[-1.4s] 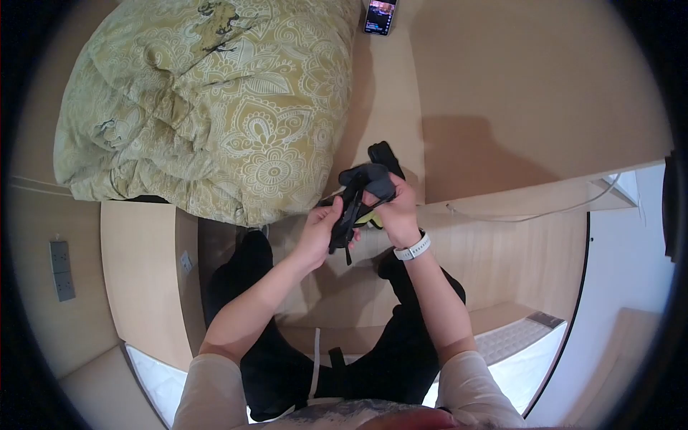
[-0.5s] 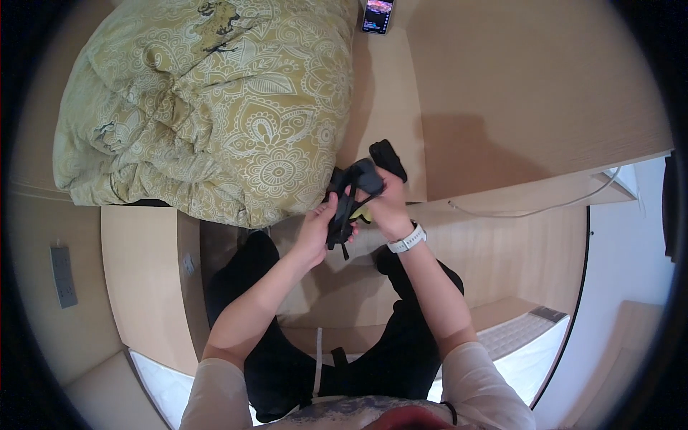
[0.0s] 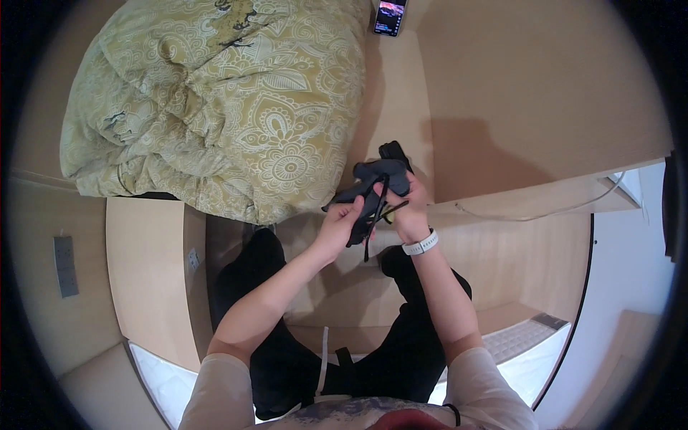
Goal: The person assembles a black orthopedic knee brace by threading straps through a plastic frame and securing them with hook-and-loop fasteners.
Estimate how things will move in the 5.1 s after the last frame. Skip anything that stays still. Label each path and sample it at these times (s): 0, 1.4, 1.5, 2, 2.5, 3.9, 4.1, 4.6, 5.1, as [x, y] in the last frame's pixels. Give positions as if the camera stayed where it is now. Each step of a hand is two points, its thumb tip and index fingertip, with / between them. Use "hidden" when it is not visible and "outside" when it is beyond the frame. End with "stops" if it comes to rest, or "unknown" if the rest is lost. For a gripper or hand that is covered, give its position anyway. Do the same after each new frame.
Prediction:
black sunglasses: [368, 210] [357, 214] [359, 210] [359, 216] [346, 213] [358, 218] stops
gray and yellow-green cleaning cloth: [385, 176] [376, 186] [385, 182] [378, 180] [367, 189] [375, 184] [386, 177] [380, 178] [375, 183]
left hand: [359, 196]/[372, 221] [343, 195]/[362, 217] [344, 196]/[363, 216] [346, 199]/[362, 221] [337, 197]/[354, 219] [352, 196]/[367, 217] [347, 193]/[363, 215] [354, 197]/[369, 217] [349, 193]/[366, 216]
right hand: [377, 188]/[379, 171] [364, 201]/[367, 188] [374, 192]/[378, 179] [365, 193]/[368, 182] [354, 202]/[356, 191] [362, 198]/[368, 185] [370, 192]/[374, 180] [368, 191]/[372, 177] [363, 192]/[369, 184]

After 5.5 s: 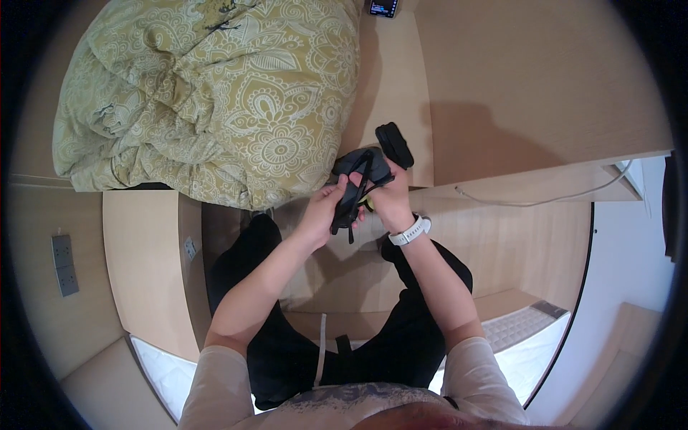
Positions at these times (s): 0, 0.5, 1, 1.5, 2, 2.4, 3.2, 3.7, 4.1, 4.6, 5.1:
gray and yellow-green cleaning cloth: [369, 164] [379, 156] [376, 159] [372, 165] [383, 159] [380, 162] [369, 165] [376, 159] [370, 166] [383, 165] [382, 161]
right hand: [360, 179]/[362, 169] [369, 168]/[371, 155] [366, 169]/[370, 157] [361, 176]/[362, 165] [374, 169]/[377, 156] [371, 173]/[372, 160] [359, 176]/[362, 164] [363, 172]/[366, 159] [362, 178]/[362, 165] [369, 179]/[373, 167] [369, 176]/[370, 159]

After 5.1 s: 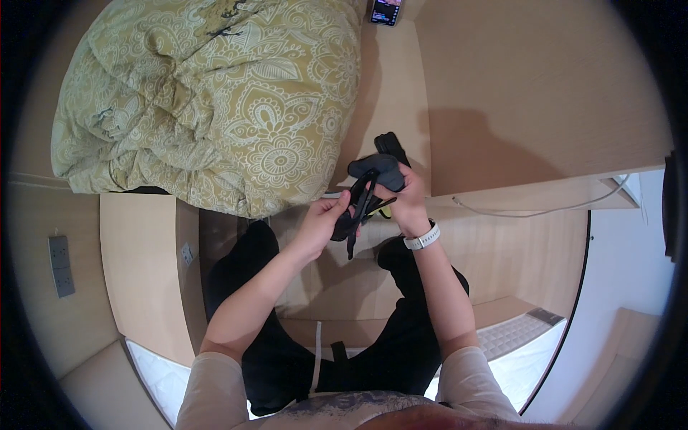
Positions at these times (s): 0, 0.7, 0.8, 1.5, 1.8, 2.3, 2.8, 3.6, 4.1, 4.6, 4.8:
black sunglasses: [356, 207] [351, 202] [352, 201] [349, 205] [352, 207] [349, 209] [343, 209] [354, 201] [348, 196] [353, 199] [358, 201]
gray and yellow-green cleaning cloth: [382, 172] [372, 170] [376, 167] [367, 177] [369, 171] [362, 179] [361, 182] [374, 167] [380, 167] [385, 166] [380, 169]
right hand: [368, 187]/[370, 170] [359, 183]/[361, 171] [363, 181]/[366, 168] [358, 191]/[360, 180] [359, 181]/[363, 170] [355, 188]/[359, 178] [351, 190]/[355, 183] [368, 186]/[369, 168] [372, 181]/[376, 164] [374, 180]/[378, 164] [369, 185]/[373, 166]

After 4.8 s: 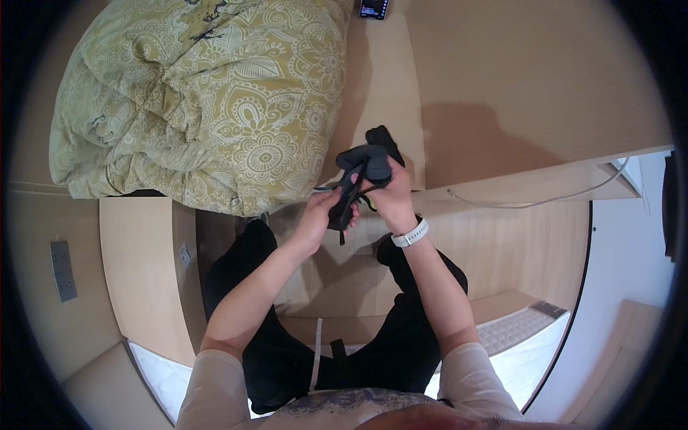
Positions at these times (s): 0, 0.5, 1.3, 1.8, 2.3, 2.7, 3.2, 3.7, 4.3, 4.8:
right hand: [358, 179]/[361, 161] [355, 182]/[354, 166] [364, 171]/[368, 159] [358, 180]/[361, 166] [350, 181]/[353, 175] [353, 181]/[355, 169] [356, 180]/[356, 168] [354, 176]/[355, 166] [356, 178]/[358, 166] [357, 182]/[357, 172]

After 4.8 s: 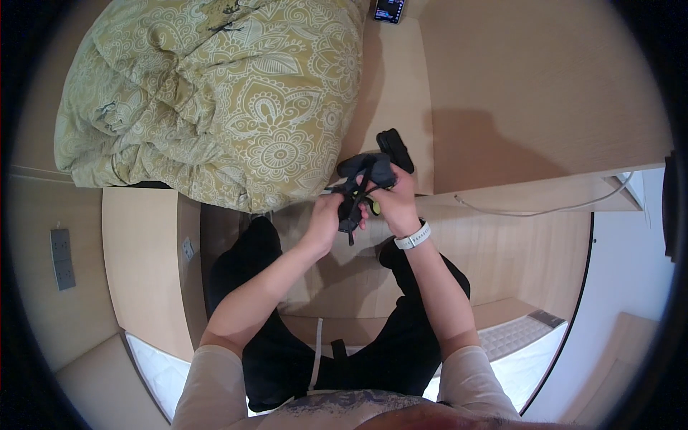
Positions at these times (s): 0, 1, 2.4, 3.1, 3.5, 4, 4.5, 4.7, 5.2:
gray and yellow-green cleaning cloth: [371, 171] [372, 168] [382, 164] [366, 170] [371, 168] [375, 164] [383, 163] [373, 167] [381, 163]
right hand: [369, 184]/[369, 173] [366, 178]/[367, 172] [377, 172]/[380, 159] [360, 181]/[360, 173] [364, 179]/[365, 169] [369, 175]/[372, 161] [372, 177]/[373, 158] [368, 179]/[367, 164] [374, 171]/[376, 159]

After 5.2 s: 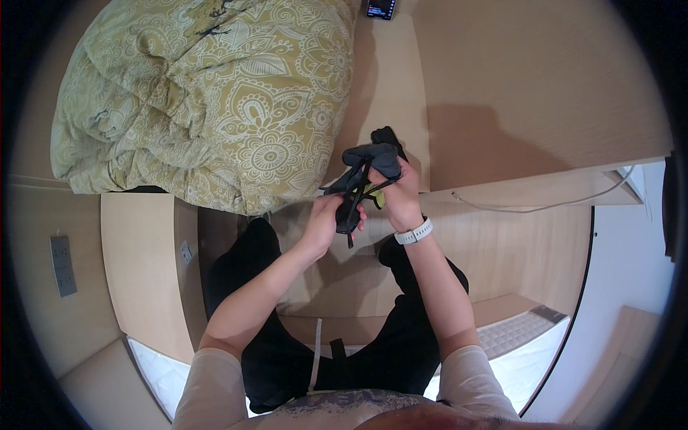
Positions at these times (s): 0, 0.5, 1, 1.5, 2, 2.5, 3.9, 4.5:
gray and yellow-green cleaning cloth: [375, 161] [371, 162] [373, 162] [364, 167] [369, 167] [368, 168] [363, 169] [377, 161]
right hand: [368, 170]/[370, 157] [363, 173]/[362, 158] [363, 175]/[364, 162] [358, 179]/[358, 171] [363, 180]/[363, 170] [363, 180]/[362, 169] [354, 177]/[358, 174] [370, 167]/[373, 156]

